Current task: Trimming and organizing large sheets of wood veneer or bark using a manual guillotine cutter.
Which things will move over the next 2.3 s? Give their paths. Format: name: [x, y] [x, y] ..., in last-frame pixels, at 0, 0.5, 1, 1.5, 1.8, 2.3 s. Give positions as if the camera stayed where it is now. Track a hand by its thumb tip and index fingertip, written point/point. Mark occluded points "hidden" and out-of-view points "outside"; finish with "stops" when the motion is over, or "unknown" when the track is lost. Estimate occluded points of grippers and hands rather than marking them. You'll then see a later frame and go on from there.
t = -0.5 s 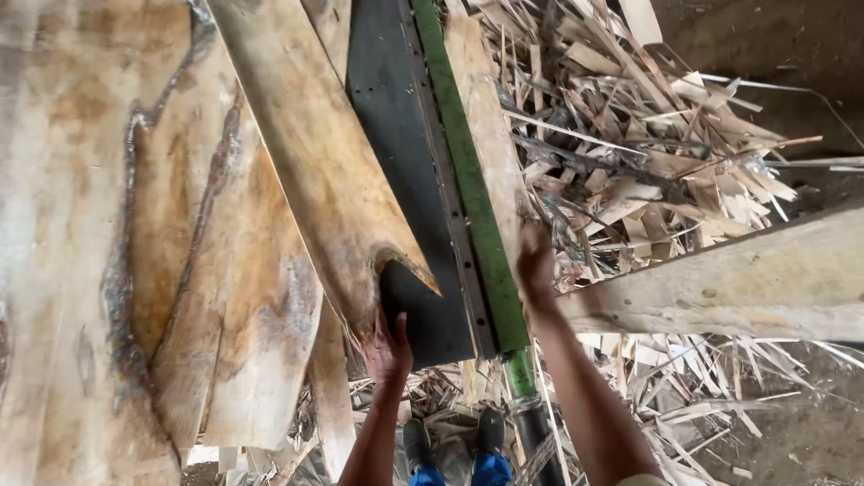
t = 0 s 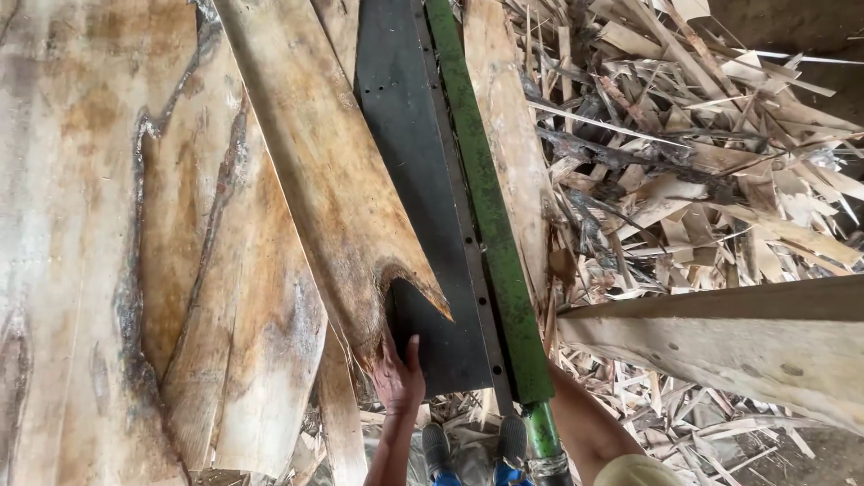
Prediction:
brown veneer sheet with a notched end: [324, 178] [316, 202] [299, 215] [159, 256] stops
narrow pale veneer strip: [514, 162] [501, 178] [548, 178] [395, 145] [373, 179] [361, 199]
left hand: [414, 337]/[384, 322] [404, 348]/[374, 332] [352, 351]/[327, 348] [289, 372]/[305, 338] [374, 350]/[392, 341] [397, 360]/[395, 361]
right hand: [517, 293]/[522, 282] [542, 258]/[541, 248] [638, 289]/[640, 271] [519, 337]/[533, 332] [570, 372]/[558, 352] [593, 428]/[573, 411]

